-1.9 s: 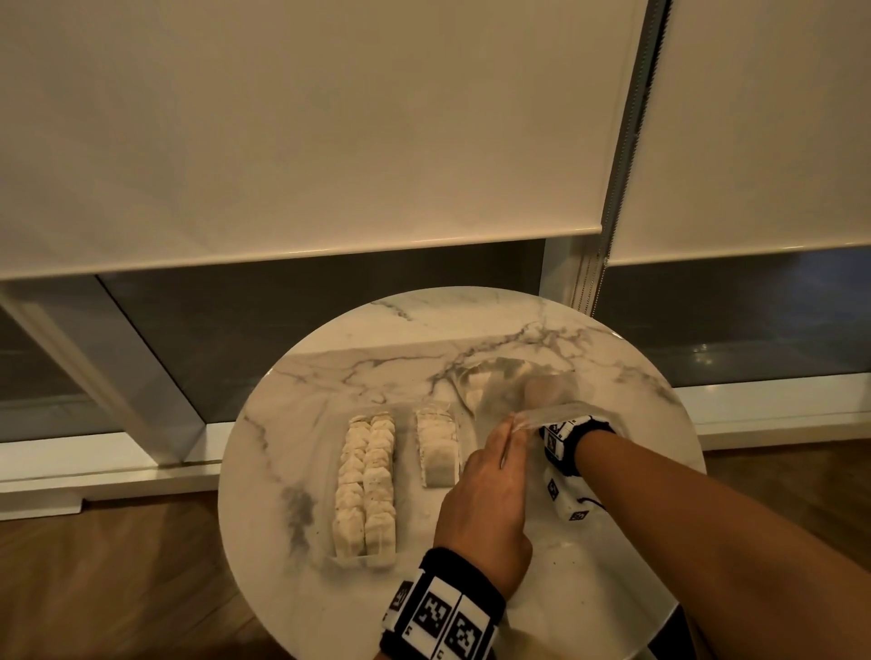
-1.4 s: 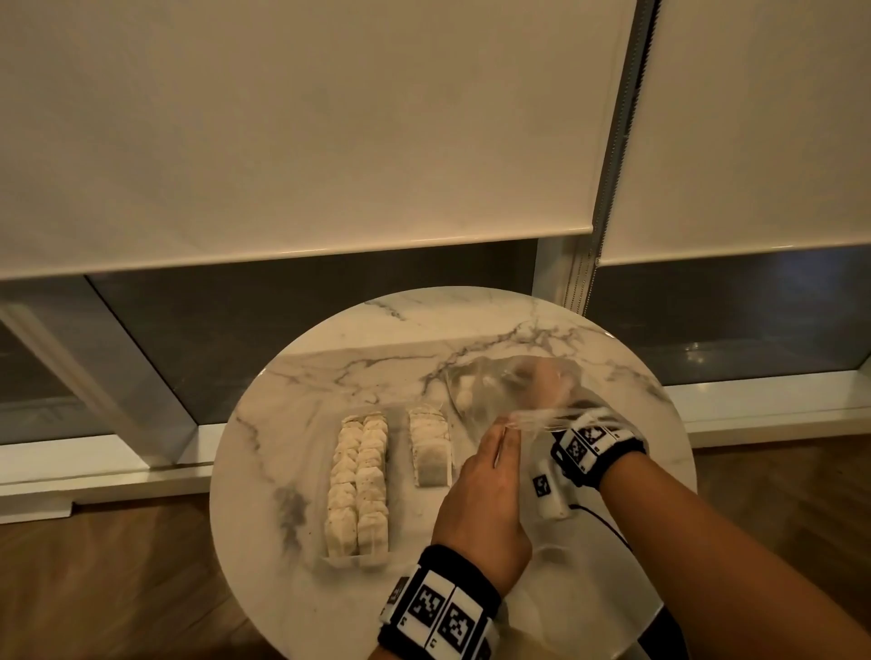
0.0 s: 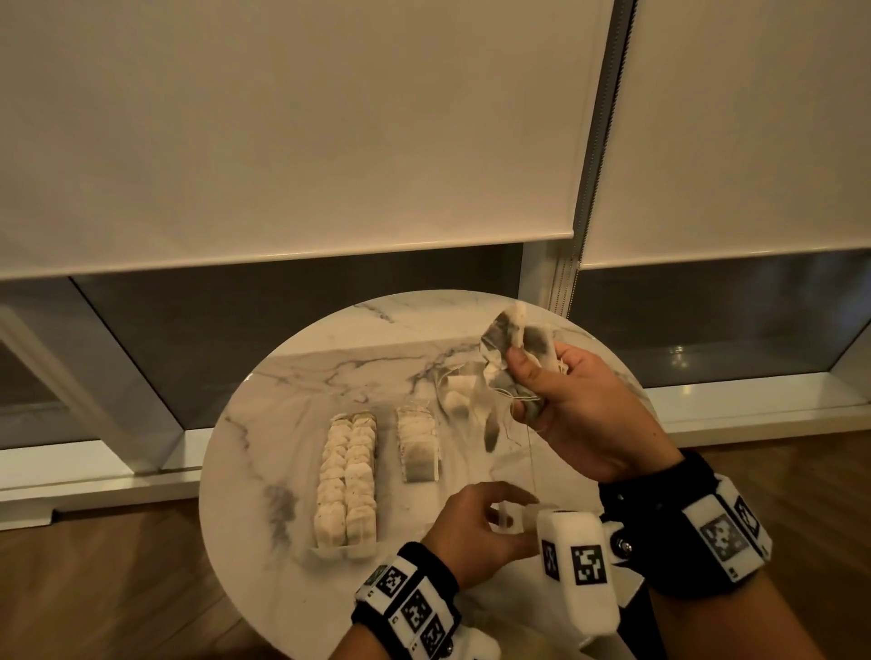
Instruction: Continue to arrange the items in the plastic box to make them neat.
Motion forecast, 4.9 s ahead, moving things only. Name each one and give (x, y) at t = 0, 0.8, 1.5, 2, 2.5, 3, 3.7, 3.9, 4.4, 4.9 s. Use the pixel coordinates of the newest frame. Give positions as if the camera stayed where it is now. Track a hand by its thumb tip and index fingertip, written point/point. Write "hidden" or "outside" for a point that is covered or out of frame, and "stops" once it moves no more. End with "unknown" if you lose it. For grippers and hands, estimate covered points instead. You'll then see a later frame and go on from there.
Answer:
bunch of tea bags with strings: (517, 357) (518, 372) (527, 333) (516, 393) (519, 396) (524, 397) (524, 389) (527, 387) (498, 420) (502, 437)
white tea bag: (512, 517) (416, 425) (359, 431) (384, 421) (387, 416) (391, 420) (400, 409) (400, 409) hidden hidden
white tea bag: hidden hidden hidden hidden hidden hidden hidden (494, 444) (438, 425) (411, 404)
left hand: (550, 543)/(541, 506) (419, 445)/(421, 446) (359, 450)/(362, 449) (379, 413)/(376, 417) (373, 413)/(372, 413) (380, 409)/(376, 411) (511, 466)/(508, 416) (505, 434)/(507, 438) (439, 419)/(447, 422) (409, 391)/(413, 393)
right hand: (515, 352)/(493, 346) (512, 368)/(496, 357) (526, 328)/(512, 316) (512, 385)/(496, 375) (520, 389)/(500, 386) (523, 392)/(506, 384) (528, 374)/(493, 371) (536, 376)/(497, 370) (508, 380)/(474, 393) (481, 414)/(480, 420)

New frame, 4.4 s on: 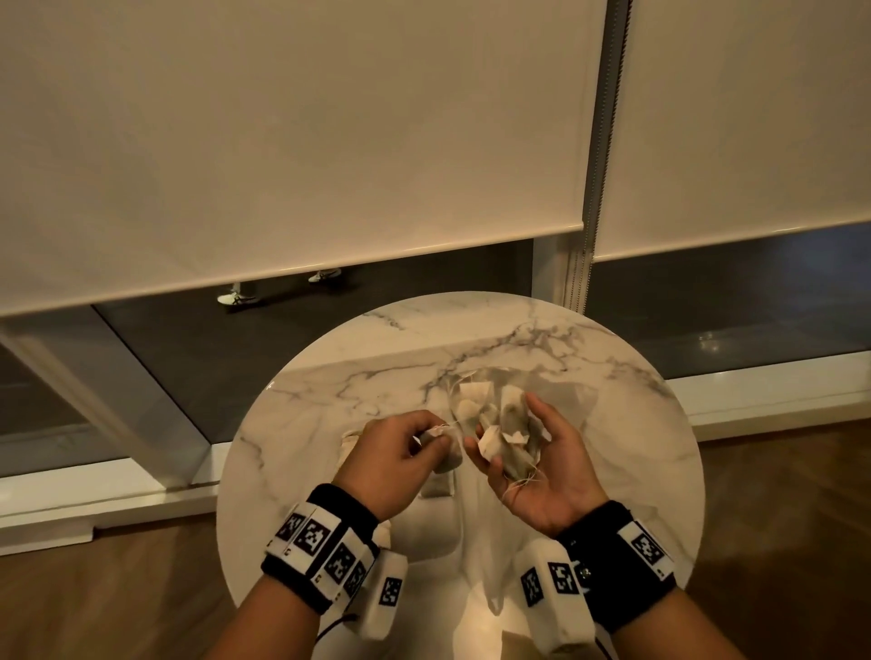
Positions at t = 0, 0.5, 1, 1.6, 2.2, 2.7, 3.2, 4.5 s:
bunch of tea bags with strings: (509, 435) (515, 453) (521, 459) (516, 466) (506, 469) (476, 500) (466, 501) (486, 486)
white tea bag: (444, 446) (414, 426) (394, 433) (401, 444) (395, 436) stops
white tea bag: hidden hidden hidden hidden hidden (473, 466) (429, 450) (411, 503)
left hand: (447, 437)/(455, 441) (413, 410)/(418, 411) (383, 423)/(387, 425) (387, 434)/(395, 429) (377, 433)/(389, 409) (475, 455)/(474, 457) (423, 445)/(417, 437) (404, 483)/(405, 485)
right hand: (517, 393)/(482, 408) (491, 429)/(490, 436) (501, 435)/(497, 439) (497, 442)/(493, 445) (490, 444)/(480, 441) (450, 506)/(431, 475) (441, 500)/(426, 487) (453, 486)/(453, 494)

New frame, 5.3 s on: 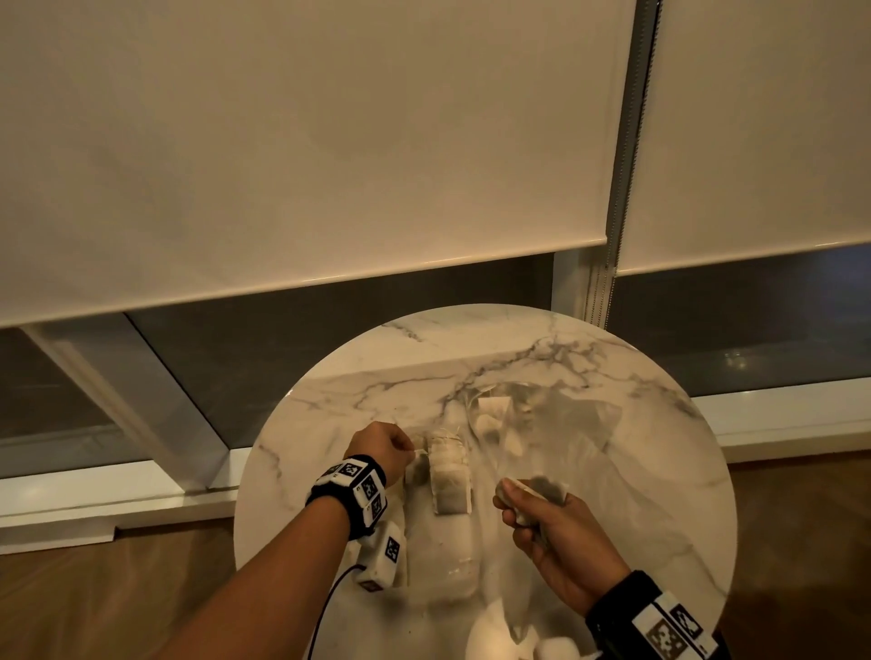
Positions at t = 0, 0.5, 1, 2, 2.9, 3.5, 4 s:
bunch of tea bags with strings: (531, 495) (531, 498) (526, 501) (512, 508) (493, 509) (506, 513) (525, 510)
white tea bag: (418, 467) (417, 464) (414, 464) hidden (397, 471) hidden hidden
white tea bag: hidden hidden hidden hidden (448, 520) (413, 487) (414, 487)
left hand: (414, 454)/(414, 454) (408, 449)/(410, 450) (402, 441)/(405, 445) (470, 458)/(474, 448) (449, 512)/(452, 502) (400, 477)/(406, 475) (409, 473)/(412, 470)
right hand: (503, 486)/(497, 489) (502, 486)/(494, 491) (506, 481)/(493, 491) (522, 508)/(476, 492) (453, 516)/(450, 514) (467, 519)/(464, 522) (485, 513)/(481, 515)

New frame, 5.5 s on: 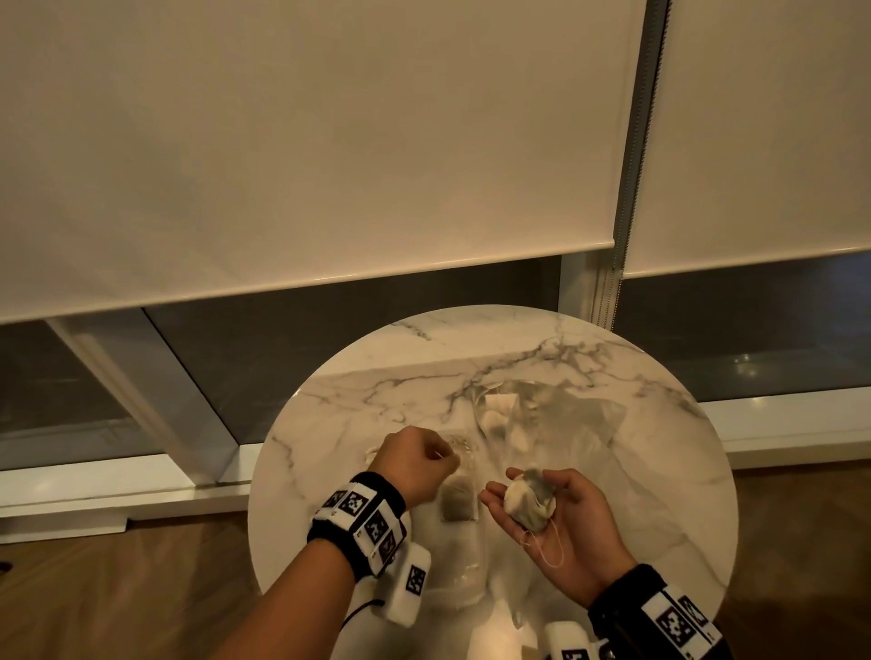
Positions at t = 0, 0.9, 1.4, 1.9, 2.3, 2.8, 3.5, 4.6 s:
bunch of tea bags with strings: (528, 499) (503, 503) (504, 498) (515, 500) (525, 500) (535, 500) (529, 512) (504, 491)
white tea bag: hidden (475, 496) (451, 517) (411, 490) (428, 488) (425, 488) hidden hidden
left hand: (457, 456)/(455, 460) (474, 499)/(484, 488) (453, 498)/(447, 487) (406, 485)/(412, 476) (423, 476)/(423, 474) (408, 461)/(420, 464) (436, 492)/(428, 493) (485, 521)/(497, 510)
right hand: (538, 474)/(502, 471) (490, 481)/(473, 469) (466, 511)/(462, 489) (478, 511)/(478, 497) (488, 510)/(487, 495) (500, 511)/(496, 497) (515, 487)/(492, 488) (489, 495)/(469, 483)

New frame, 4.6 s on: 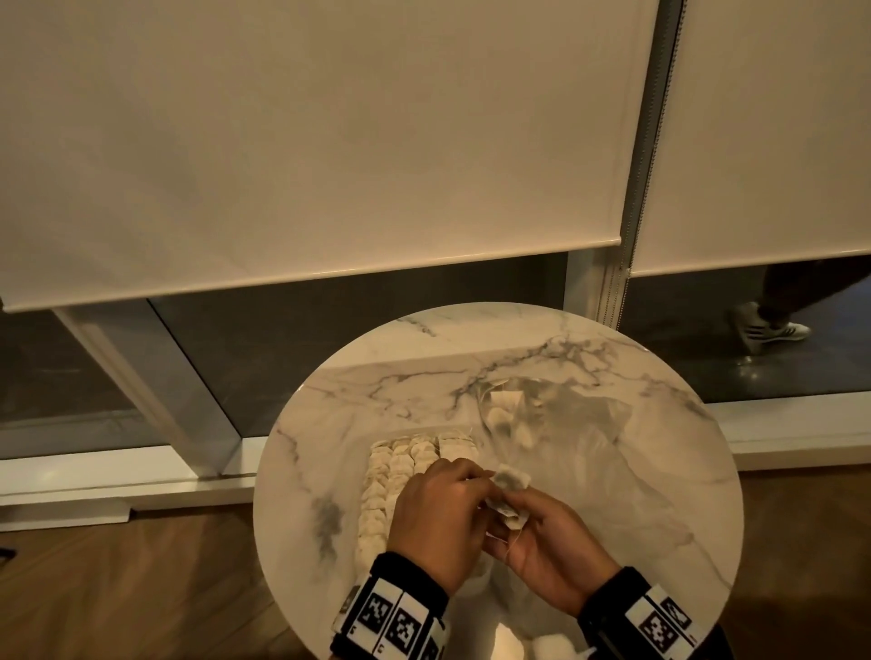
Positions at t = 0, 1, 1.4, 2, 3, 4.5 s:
white tea bag: (498, 506) (419, 478) (431, 502) (427, 497) (422, 498) hidden
white tea bag: hidden (500, 514) (504, 516) (497, 506) (452, 520) (430, 504)
left hand: (492, 517)/(504, 505) (411, 468)/(413, 468) (426, 486)/(428, 483) (412, 471)/(421, 471) (388, 505)/(373, 477) (424, 591)/(374, 491)
right hand: (495, 491)/(475, 479) (501, 520)/(502, 474) (498, 519)/(498, 479) (503, 508)/(507, 488) (460, 508)/(453, 504) (423, 478)/(409, 484)

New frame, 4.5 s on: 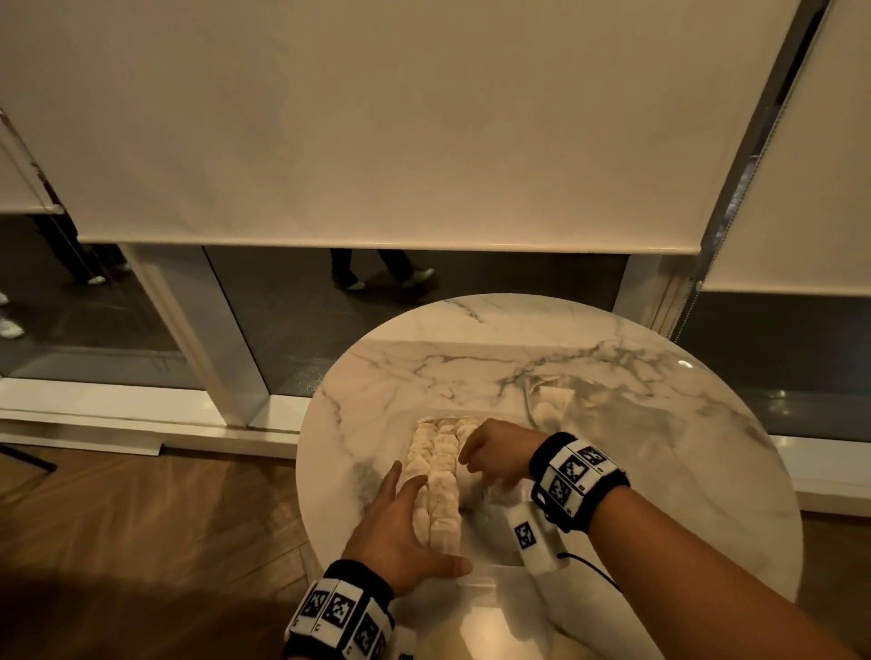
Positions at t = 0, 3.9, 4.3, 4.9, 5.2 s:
clear plastic bag: (619, 442) hidden (634, 471) (612, 523) (613, 541)
white tea bag: (470, 487) (472, 464) stops
small bunch of white tea bags: (551, 406) hidden hidden (635, 441) (626, 413)

